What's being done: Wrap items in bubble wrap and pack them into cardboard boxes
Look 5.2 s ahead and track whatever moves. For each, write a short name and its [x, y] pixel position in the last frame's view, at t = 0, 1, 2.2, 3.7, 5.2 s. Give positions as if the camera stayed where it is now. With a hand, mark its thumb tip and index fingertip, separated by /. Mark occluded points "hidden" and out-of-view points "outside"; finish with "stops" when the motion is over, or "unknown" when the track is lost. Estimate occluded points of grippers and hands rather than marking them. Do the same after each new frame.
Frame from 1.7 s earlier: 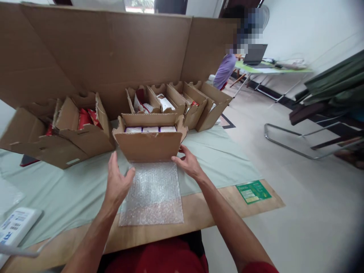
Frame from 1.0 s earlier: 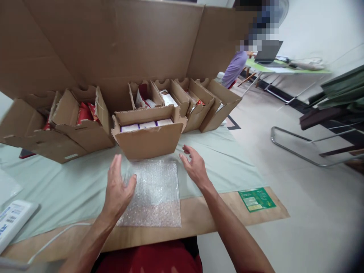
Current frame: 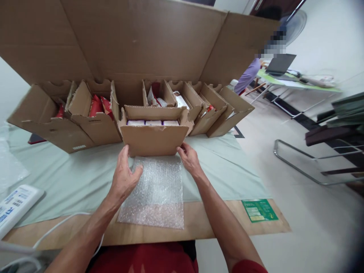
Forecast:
square bubble wrap sheet: [154, 192] [154, 192] [156, 191] [158, 188] [167, 192]
left hand: [139, 164]/[127, 144] [140, 157]/[138, 145] [134, 220]/[139, 199] [133, 189]/[133, 190] [138, 187]/[143, 188]
right hand: [179, 147]/[176, 141] [174, 149]/[174, 144] [190, 219]/[185, 199] [180, 192]/[181, 196] [194, 197]/[198, 174]

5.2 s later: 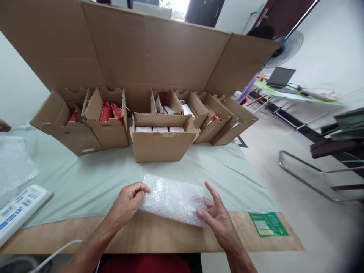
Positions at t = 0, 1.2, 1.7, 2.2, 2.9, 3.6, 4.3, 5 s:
cardboard box with white and purple packs: [162, 140] [162, 140] [162, 140] [162, 140] [169, 155] [137, 155] [130, 147] [140, 130]
square bubble wrap sheet: [173, 199] [164, 125] [166, 127] [163, 126] [165, 148] [134, 149] [129, 142] [138, 122]
left hand: [144, 193]/[149, 194] [146, 130]/[140, 132] [140, 130]/[139, 134] [138, 117]/[137, 112] unknown
right hand: [200, 205]/[204, 182] [184, 135]/[179, 137] [187, 127]/[183, 125] [198, 120]/[192, 120] [190, 159]/[193, 141] [162, 130]/[162, 125] [151, 138]/[151, 128] [156, 146]/[151, 143]

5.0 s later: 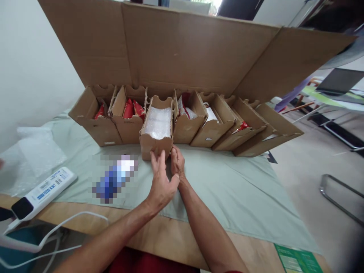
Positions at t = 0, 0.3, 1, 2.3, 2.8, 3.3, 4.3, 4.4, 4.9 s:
cardboard box with white and purple packs: [158, 130] [160, 120] [157, 111] stops
square bubble wrap sheet: [158, 123] [160, 110] [160, 106] stops
smartphone in red case: [115, 177] [115, 177] [115, 177] [82, 172] [85, 121] [83, 127] [83, 133] stops
folded bubble wrap strip: [41, 148] [41, 148] [41, 148] [41, 148] [41, 148] [41, 148] [33, 145] [57, 150] [119, 180]
left hand: [175, 174]/[163, 150] [176, 150]/[167, 134] [175, 162]/[171, 146] [80, 181]/[65, 164] [91, 124]/[75, 119] [88, 132]/[81, 122] [125, 193]/[125, 174] [93, 182]/[102, 171] [112, 181]/[115, 179]

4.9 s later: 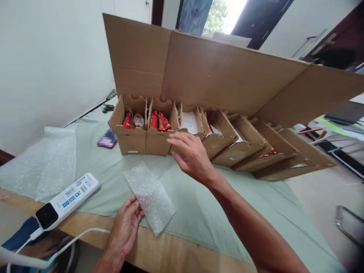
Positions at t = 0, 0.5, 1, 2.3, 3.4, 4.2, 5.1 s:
cardboard box with red snack packets: [161, 128] [161, 144] [205, 178] [205, 168] stops
folded bubble wrap strip: [150, 197] [149, 206] [157, 218] [181, 235] [192, 238] [198, 233] [201, 222]
left hand: [142, 198]/[140, 194] [147, 204]/[141, 194] [147, 212]/[142, 208] [170, 234]/[165, 204] [172, 244]/[166, 245] [183, 247]/[181, 260] [164, 214]/[161, 194]
right hand: [171, 152]/[162, 142] [168, 153]/[163, 156] [261, 206]/[266, 182] [193, 223]/[179, 224] [202, 214]/[205, 214] outside/[209, 249] [224, 242]/[236, 224]

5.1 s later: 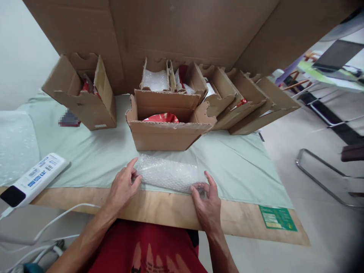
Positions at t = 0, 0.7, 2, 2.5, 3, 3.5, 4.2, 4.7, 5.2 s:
folded bubble wrap strip: [168, 174] [168, 175] [168, 189] [167, 180] [169, 181] [168, 179] [166, 177] [163, 193] [168, 193]
left hand: [138, 175]/[136, 159] [138, 175]/[139, 160] [148, 232]/[163, 217] [155, 204]/[159, 207] [154, 192]/[158, 181] [156, 200]/[161, 193] [160, 192]/[159, 183] [163, 194]/[165, 187] [161, 200]/[172, 192]
right hand: [192, 186]/[204, 172] [191, 177]/[193, 179] [183, 227]/[174, 209] [174, 214]/[179, 190] [184, 204]/[185, 193] [173, 198]/[166, 192] [172, 190]/[168, 182] [170, 197]/[170, 178] [171, 200]/[172, 180]

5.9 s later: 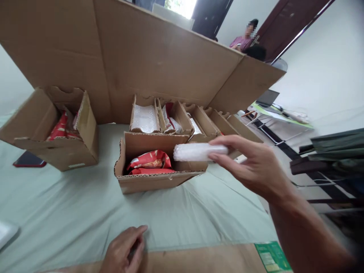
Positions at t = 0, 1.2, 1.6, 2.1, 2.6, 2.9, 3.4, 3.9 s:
cardboard box with red snack packets: [159, 165] [160, 168] [193, 201] [166, 209] [100, 210] [85, 206] [111, 207] [118, 200]
folded bubble wrap strip: [199, 152] [178, 163] [208, 198] [186, 206] [128, 177] [108, 168] [144, 202] [143, 208]
left hand: [140, 241]/[148, 229] [140, 184]/[126, 164] [150, 234]/[137, 200] [125, 243]/[117, 215] outside/[55, 271] outside [74, 240]/[40, 216] [93, 228]/[80, 200]
right hand: [210, 156]/[207, 151] [180, 179]/[179, 168] [204, 220]/[200, 209] [187, 235]/[188, 216] [141, 192]/[142, 168] [130, 176]/[131, 150] [155, 261]/[155, 230] [147, 218]/[148, 193]

